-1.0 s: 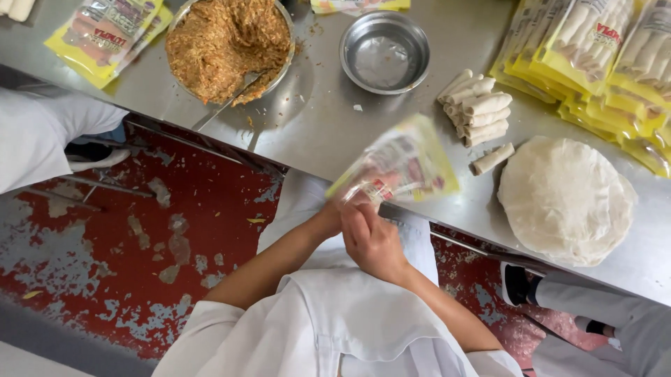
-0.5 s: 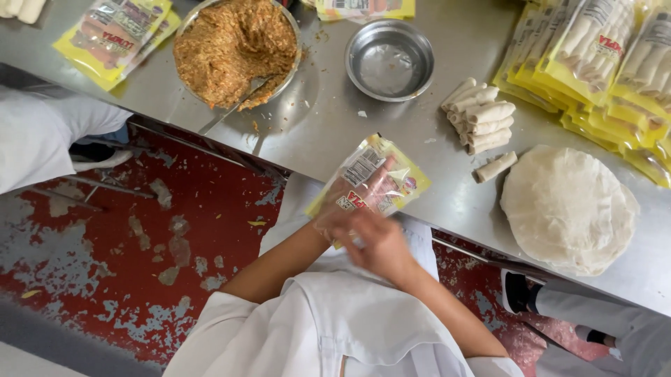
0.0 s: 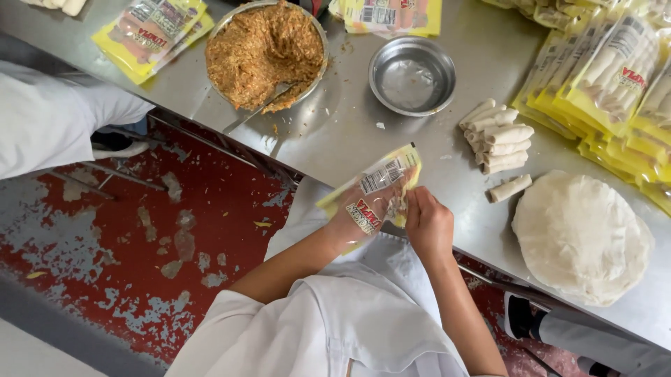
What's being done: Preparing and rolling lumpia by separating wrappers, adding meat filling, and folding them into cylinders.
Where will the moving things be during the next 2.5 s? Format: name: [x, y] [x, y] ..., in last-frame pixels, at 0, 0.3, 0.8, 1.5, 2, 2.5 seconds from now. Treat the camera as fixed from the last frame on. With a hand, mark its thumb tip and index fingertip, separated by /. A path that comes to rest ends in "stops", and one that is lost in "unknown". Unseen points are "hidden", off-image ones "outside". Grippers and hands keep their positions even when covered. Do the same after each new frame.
yellow-edged clear lumpia bag: [372, 196] [402, 174] [427, 171] stops
rolled lumpia: [510, 188] [510, 188] [510, 188] [525, 191] [512, 215] [487, 224]
pair of rolled lumpia: [508, 135] [508, 135] [530, 143] [523, 238] [519, 228] [504, 234]
left hand: [377, 172]/[399, 165] [360, 197]/[373, 190] [421, 175]/[430, 174] [512, 198]/[525, 185] [505, 222]/[521, 209] [516, 149]/[515, 144]
right hand: [412, 192]/[414, 210] [453, 184]/[457, 191] [520, 133]/[534, 134] [518, 236]/[526, 223] [508, 225]/[519, 204] [496, 228]/[500, 209]

